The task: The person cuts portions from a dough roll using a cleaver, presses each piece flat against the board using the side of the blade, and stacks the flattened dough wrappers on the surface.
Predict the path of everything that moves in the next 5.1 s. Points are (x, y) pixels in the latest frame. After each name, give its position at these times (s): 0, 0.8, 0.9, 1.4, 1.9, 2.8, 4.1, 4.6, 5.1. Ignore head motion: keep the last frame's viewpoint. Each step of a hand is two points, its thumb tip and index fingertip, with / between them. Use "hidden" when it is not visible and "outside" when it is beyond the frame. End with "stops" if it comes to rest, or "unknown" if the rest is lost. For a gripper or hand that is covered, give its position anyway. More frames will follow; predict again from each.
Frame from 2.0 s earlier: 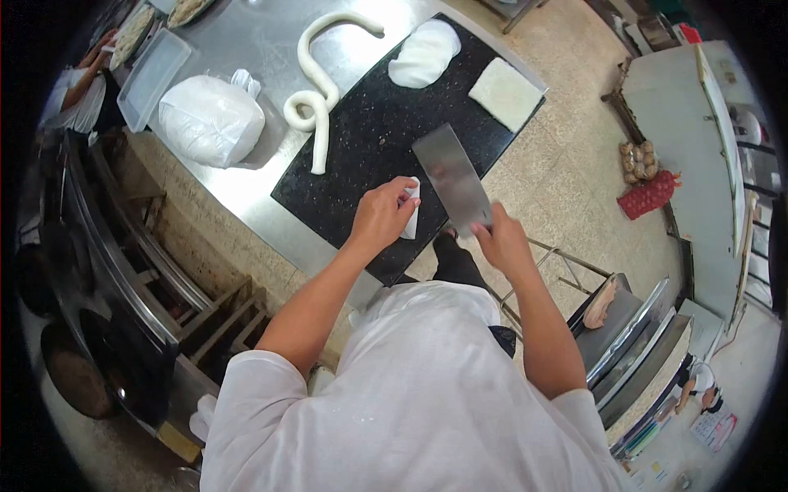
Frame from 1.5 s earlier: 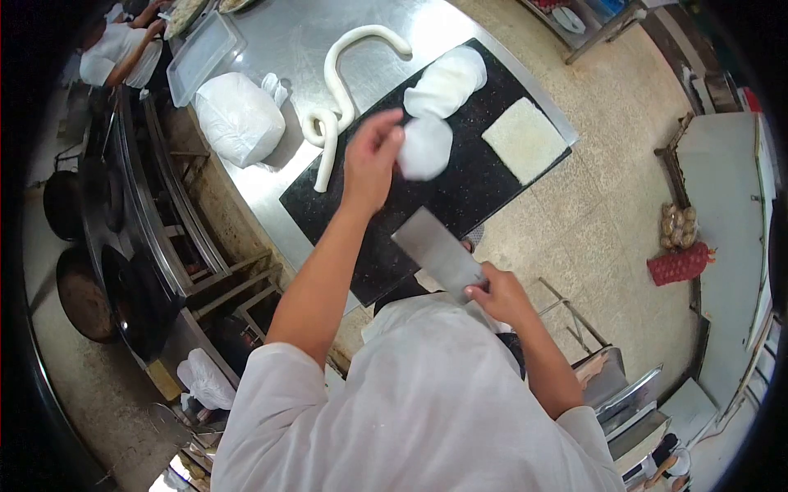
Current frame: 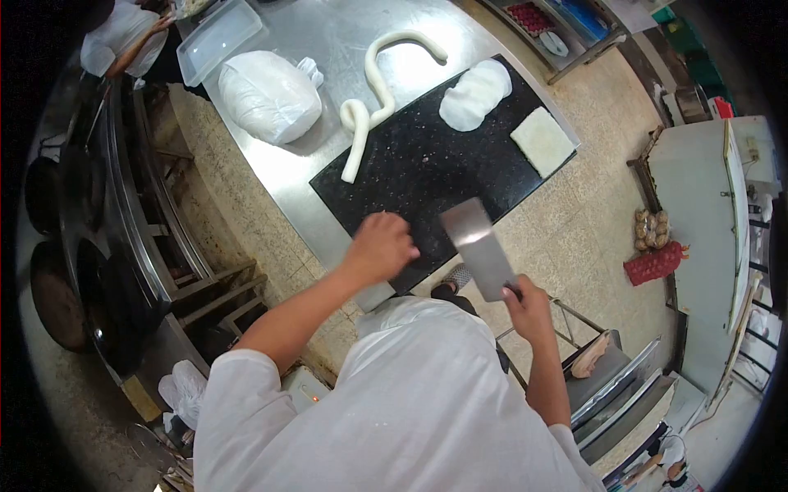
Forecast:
steel cleaver with black handle: (479, 248) (438, 270) (442, 259) (451, 238) (455, 239) (453, 264) (479, 281) (443, 260) (551, 162)
white dough piece: hidden hidden hidden (507, 202) (507, 202) (507, 202) (434, 232) (449, 229) (455, 113)
left hand: (417, 253)/(406, 243) (470, 263)/(486, 232) (473, 253)/(490, 222) (469, 259)/(494, 235) (481, 260)/(500, 234) (475, 268)/(494, 238) (451, 229)/(441, 215) (449, 210)/(452, 199) (419, 142)/(406, 111)
right hand: (505, 287)/(510, 287) (458, 284)/(464, 279) (460, 270)/(467, 268) (462, 275)/(481, 262) (466, 281)/(489, 266) (461, 293)/(476, 271) (484, 326)/(501, 318) (463, 278)/(474, 263) (551, 201)/(549, 204)

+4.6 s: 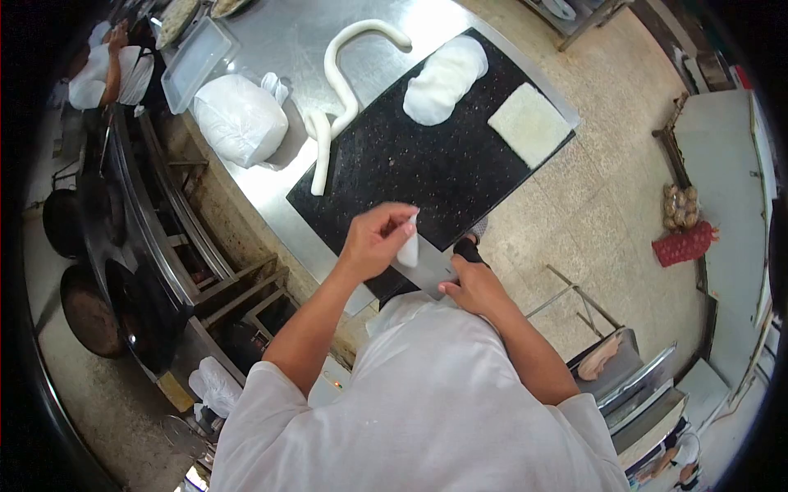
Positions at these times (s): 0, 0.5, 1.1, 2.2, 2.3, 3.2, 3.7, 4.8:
steel cleaver with black handle: (421, 266) (535, 151) (316, 221) (521, 169) (467, 220) (441, 214) (451, 224) (452, 216)
white dough piece: (408, 242) (420, 105) stops
white dough piece: hidden hidden (299, 217) hidden hidden (411, 241) stops
left hand: (409, 221)/(413, 208) (377, 148)/(355, 119) (314, 210)/(303, 203) (459, 232)/(464, 194) (454, 230)/(458, 189) (460, 220)/(487, 192) (470, 228)/(489, 194) (469, 213)/(494, 176)
right hand: (442, 283)/(455, 266) (536, 199)/(535, 201) (358, 244)/(365, 237) (521, 201)/(518, 210) (483, 252)/(488, 258) (448, 252)/(474, 238) (458, 263)/(486, 241) (456, 248)/(483, 229)

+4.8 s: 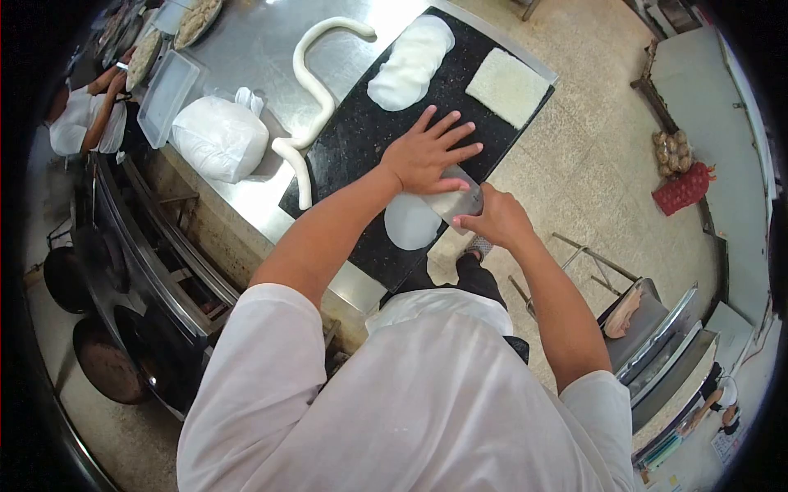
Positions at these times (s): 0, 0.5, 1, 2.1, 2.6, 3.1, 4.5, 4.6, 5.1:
steel cleaver with black handle: (448, 191) (463, 199) (470, 261) (518, 90) (317, 218) (427, 241) (440, 232) (443, 208) (449, 206)
white dough piece: (411, 220) (411, 220) (404, 223) (388, 98) stops
white dough piece: hidden hidden hidden hidden (283, 229) hidden hidden (421, 218) (421, 218)
left hand: (465, 184)/(482, 142) (486, 199)/(501, 158) (418, 212)/(408, 205) (324, 182)/(300, 173) (304, 219)/(292, 211) (363, 245)/(351, 253) (462, 250)/(482, 217) (464, 220)/(482, 187) (475, 216)/(487, 181)
right hand: (458, 223)/(481, 200) (472, 232)/(496, 209) (484, 305)/(501, 293) (520, 129)/(518, 136) (372, 237)/(371, 230) (468, 271)/(477, 267) (456, 275)/(475, 250) (460, 239)/(482, 217) (470, 245)/(491, 218)

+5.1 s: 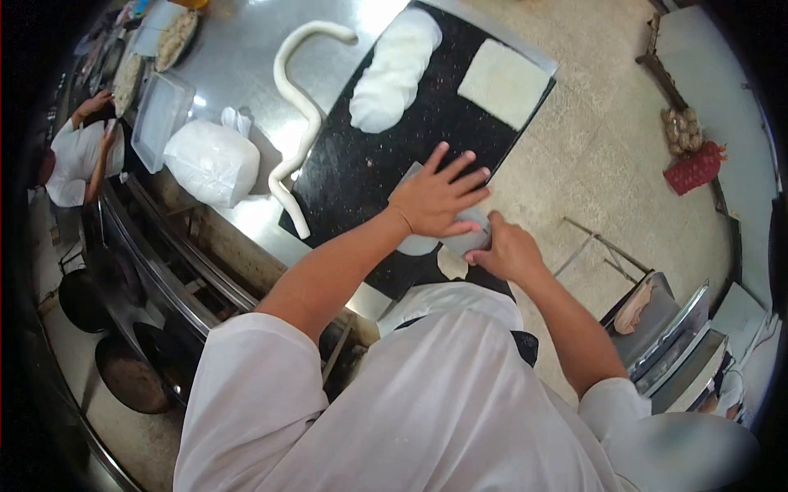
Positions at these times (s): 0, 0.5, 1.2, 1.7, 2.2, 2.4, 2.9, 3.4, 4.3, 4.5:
steel cleaver with black handle: (448, 215) (456, 219) (461, 195) (463, 192) (474, 252) (436, 177) (453, 223) (518, 113) (507, 106) (516, 90)
white dough piece: (415, 239) (415, 239) (415, 239) (415, 239) (404, 234) (404, 232) (395, 139) (371, 116) stops
left hand: (474, 226)/(485, 188) (481, 226)/(495, 190) (488, 196)/(501, 153) (482, 192)/(497, 145) (418, 215)/(409, 201) (399, 216)/(402, 201) (372, 135)/(354, 114) (525, 490)/(538, 480) outside outside
right hand: (471, 255)/(492, 224) (479, 261)/(500, 234) (482, 235)/(503, 210) (478, 229)/(501, 202) (489, 296)/(508, 287) (462, 222)/(481, 208) (495, 249)/(503, 232) (531, 155)/(538, 158) (512, 144)/(522, 149) (518, 138)/(527, 142)

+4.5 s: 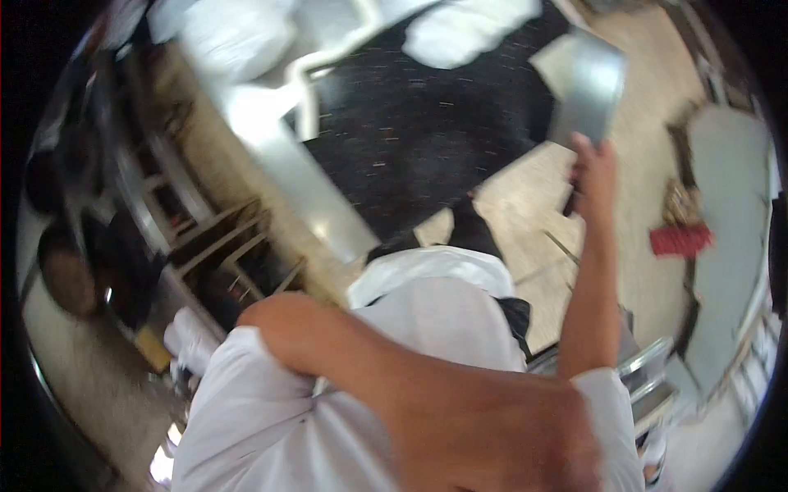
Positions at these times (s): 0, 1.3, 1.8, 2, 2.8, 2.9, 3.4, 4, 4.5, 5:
steel cleaver with black handle: (590, 90) (313, 137) (554, 193) (592, 89) (451, 180) (433, 213) (437, 209) (452, 200) (456, 205) (443, 200)
white dough piece: hidden (296, 132) (334, 142) (353, 148) (417, 170) stops
left hand: outside (303, 134)/(294, 126) (443, 205)/(450, 169) (481, 188)/(493, 143) (482, 180)/(512, 143) (453, 234)/(487, 201) (460, 233)/(491, 199) (473, 224)/(503, 196) (484, 218)/(511, 186) (462, 212)/(498, 179)
right hand: (575, 131)/(578, 139) (377, 168)/(376, 159) (558, 247)/(555, 245) (589, 130)/(577, 135) (466, 202)/(481, 200) (447, 253)/(463, 236) (444, 255)/(470, 234) (453, 251)/(487, 229) (458, 252)/(483, 236) (449, 235)/(474, 217)

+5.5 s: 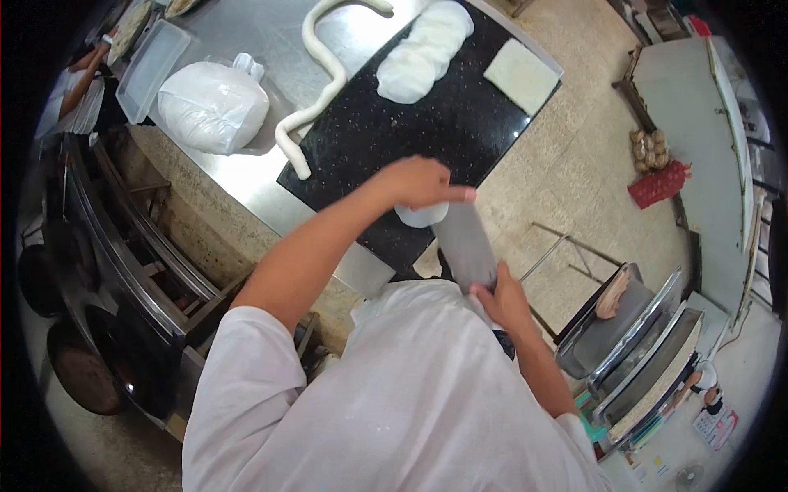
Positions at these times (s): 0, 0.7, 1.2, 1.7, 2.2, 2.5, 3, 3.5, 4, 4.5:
steel cleaver with black handle: (465, 244) (428, 229) (545, 76) (356, 180) (419, 209) (576, 132) (427, 233) (433, 228) (428, 224) (440, 230)
white dough piece: (420, 209) (430, 181) (402, 86) stops
left hand: (463, 201)/(434, 188) (413, 154)/(408, 137) (350, 139)/(321, 134) (310, 193)/(299, 191) (353, 227)/(339, 233) (458, 211)/(459, 169) (457, 234)/(470, 194) (455, 248)/(477, 216) (456, 249)/(479, 216) (462, 243)/(480, 210)
right hand: (475, 285)/(495, 268) (465, 246)/(471, 228) (544, 114)/(540, 118) (421, 200)/(419, 193) (467, 237)/(473, 232) (574, 173)/(562, 175) (453, 254)/(456, 245) (453, 262)/(461, 245) (446, 263)/(466, 236) (455, 269)/(471, 246)

